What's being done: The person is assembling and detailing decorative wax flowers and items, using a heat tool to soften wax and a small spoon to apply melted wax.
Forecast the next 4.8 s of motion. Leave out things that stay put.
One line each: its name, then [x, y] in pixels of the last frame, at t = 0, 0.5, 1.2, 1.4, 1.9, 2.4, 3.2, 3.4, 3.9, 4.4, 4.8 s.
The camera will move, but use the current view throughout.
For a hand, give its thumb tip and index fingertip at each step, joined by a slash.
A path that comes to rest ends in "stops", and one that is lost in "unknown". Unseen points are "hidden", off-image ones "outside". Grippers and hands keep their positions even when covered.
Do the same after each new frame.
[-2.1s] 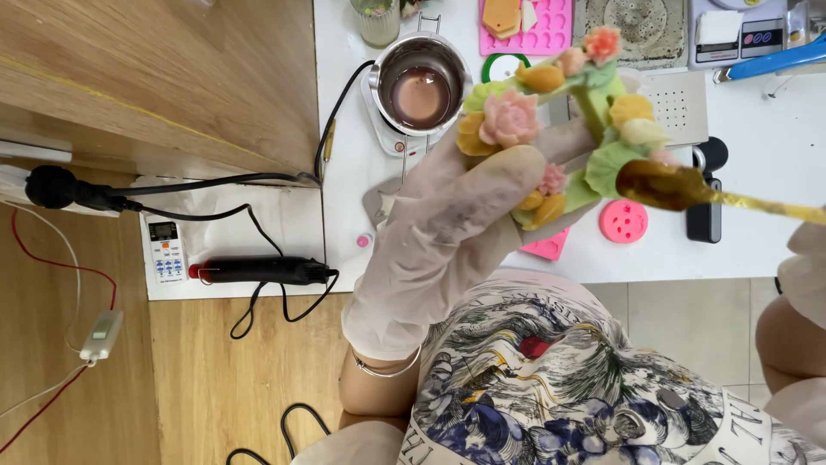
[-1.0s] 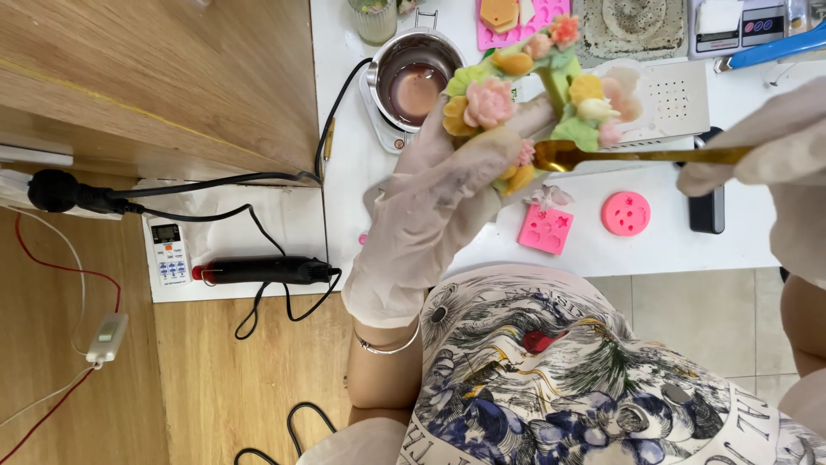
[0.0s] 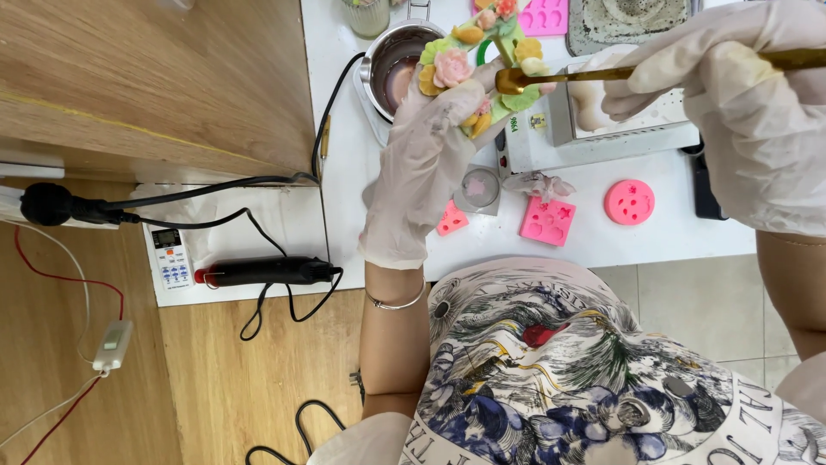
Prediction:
green wax frame decorated with flowers: [487, 67] [465, 55] [389, 64] [385, 67] [457, 75] [473, 80] [486, 87] stops
long gold spoon: [645, 71] [664, 99] [488, 116] [472, 158] [624, 198] [616, 206] [619, 189] [627, 184] [620, 202] [626, 201] [628, 202]
left hand: [447, 100]/[467, 49] [438, 109]/[449, 51] [385, 115]/[364, 48] [379, 114]/[357, 51] [464, 126]/[435, 117] [485, 149]/[416, 87] [486, 135]/[432, 65] [484, 138]/[430, 66] [486, 142]/[428, 68] [485, 142]/[416, 64] [489, 138]/[433, 70]
right hand: [721, 47]/[678, 77] [770, 153]/[685, 151] [495, 150]/[487, 127] [485, 191]/[470, 164] [694, 238]/[635, 206] [649, 264]/[615, 213] [626, 242]/[609, 183] [641, 231]/[616, 182] [652, 255]/[629, 206] [655, 272]/[625, 200] [641, 268]/[613, 205]

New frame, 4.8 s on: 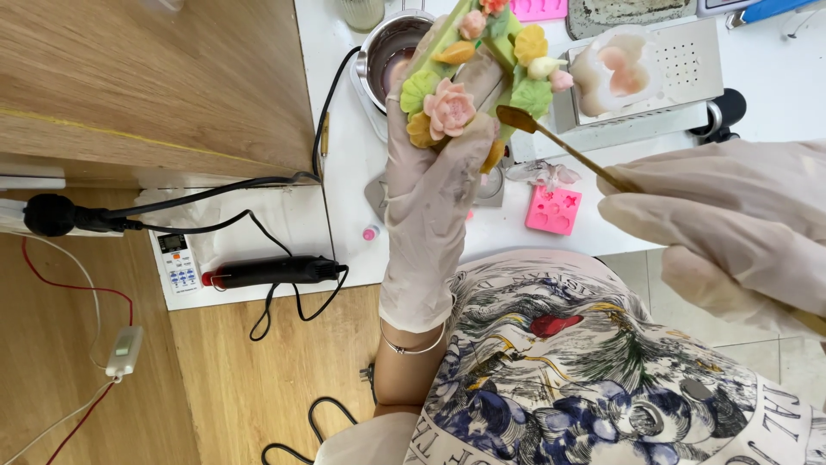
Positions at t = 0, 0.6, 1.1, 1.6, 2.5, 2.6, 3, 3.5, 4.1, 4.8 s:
green wax frame decorated with flowers: [480, 80] [482, 82] [481, 83] [474, 80] [360, 81] [358, 78] [395, 68] [440, 62] [459, 67] [458, 58]
long gold spoon: [630, 192] [631, 194] [629, 204] [631, 213] [455, 80] [454, 76] [474, 74] hidden hidden hidden
left hand: [483, 130]/[425, 62] [481, 140]/[428, 57] [488, 139]/[442, 56] [471, 130]/[434, 64] [352, 119]/[336, 56] [345, 118]/[331, 56] [380, 117]/[365, 55] [436, 121]/[420, 71] [472, 132]/[468, 101] [456, 122]/[420, 68]
right hand: [645, 262]/[614, 196] [649, 270]/[619, 210] [649, 273]/[619, 210] [674, 281]/[630, 225] [450, 78]/[446, 80] [451, 77]/[450, 76] [458, 78]/[456, 81] [528, 137]/[523, 107] [485, 158]/[482, 101] [501, 150]/[489, 95]

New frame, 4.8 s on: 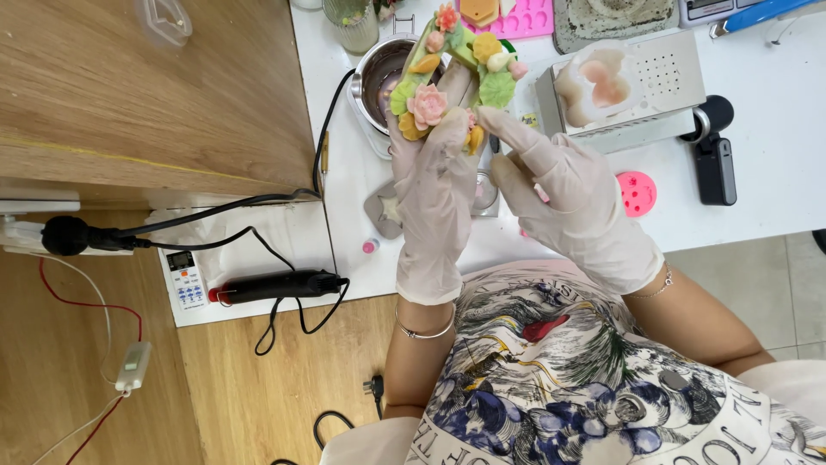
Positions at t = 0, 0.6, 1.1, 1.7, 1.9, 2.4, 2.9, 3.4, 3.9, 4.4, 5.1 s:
green wax frame decorated with flowers: [456, 80] [486, 70] [612, 82] [636, 101] [651, 102] [669, 106] [681, 96] [682, 95] [669, 99] [650, 104] [648, 104]
black handheld fan: [714, 151] [714, 151] [714, 151] [741, 155] outside outside outside outside [802, 147] [798, 146] [778, 154]
left hand: [456, 141]/[420, 91] [471, 117]/[456, 73] [541, 68]/[605, 37] [592, 88]/[620, 60] [608, 100]/[627, 57] [625, 86]/[645, 49] [644, 77]/[657, 26] [647, 72]/[664, 22] [630, 75]/[662, 28] [607, 79]/[648, 37] [598, 81]/[646, 43]
right hand: [501, 167]/[488, 116] [538, 179]/[538, 150] [709, 163]/[735, 150] [704, 176]/[699, 165] outside/[784, 129] outside [799, 104]/outside [785, 119]/outside [724, 175]/[782, 153] [716, 169]/[776, 149] [692, 175]/[760, 156]

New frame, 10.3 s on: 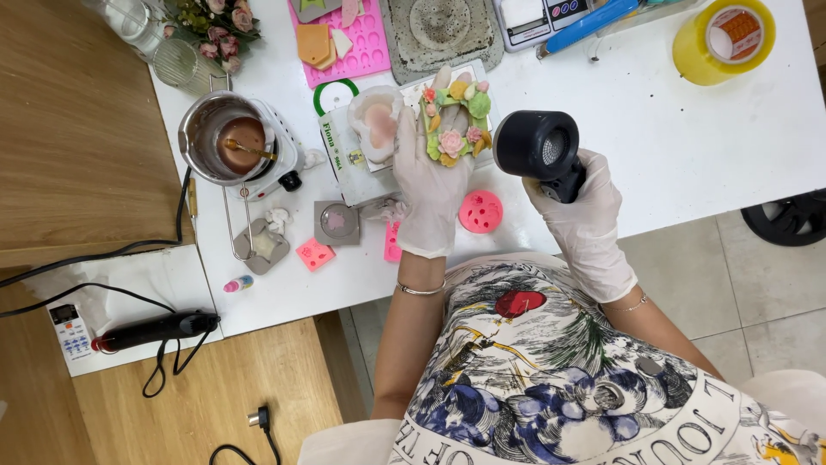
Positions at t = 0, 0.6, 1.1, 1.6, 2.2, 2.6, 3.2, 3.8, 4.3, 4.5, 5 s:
green wax frame decorated with flowers: [457, 121] [459, 122] [458, 122] [457, 120] [457, 121] [458, 119] [461, 117] [464, 118] [471, 114] stops
black handheld fan: [543, 155] [545, 153] [536, 156] [534, 155] [543, 149] [546, 146] [548, 141] [578, 127] [568, 128] stops
left hand: [406, 107]/[444, 69] [409, 106]/[446, 68] [409, 108]/[445, 72] [409, 109]/[435, 74] [406, 110]/[433, 75] [407, 113]/[430, 84] [408, 104]/[434, 81] [404, 108]/[431, 84] [413, 108]/[447, 84] [416, 105]/[451, 73] [455, 117]/[446, 62]
right hand: [529, 175]/[568, 155] [529, 174]/[569, 154] [523, 177]/[563, 152] [521, 175]/[560, 152] [529, 172]/[563, 152] [530, 173]/[563, 151] [530, 171]/[561, 150] [568, 155]/[592, 130] stops

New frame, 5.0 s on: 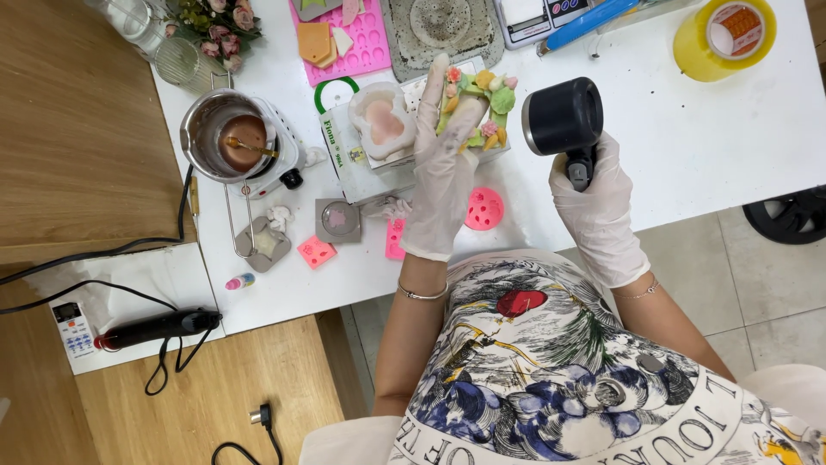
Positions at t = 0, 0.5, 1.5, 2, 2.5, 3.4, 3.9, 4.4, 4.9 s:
left hand: [455, 115]/[445, 60] [492, 125]/[441, 61] [435, 103]/[445, 58] [429, 102]/[446, 60] [427, 104]/[442, 64] [420, 106]/[439, 69] [421, 103]/[432, 67] [419, 108]/[437, 76] [417, 117]/[458, 84]
right hand: [562, 156]/[589, 128] [560, 159]/[586, 131] [553, 165]/[579, 135] [560, 164]/[585, 137] [565, 162]/[591, 134] [558, 166]/[585, 137] [551, 167]/[578, 140] [546, 166]/[573, 142] [563, 165]/[589, 141]

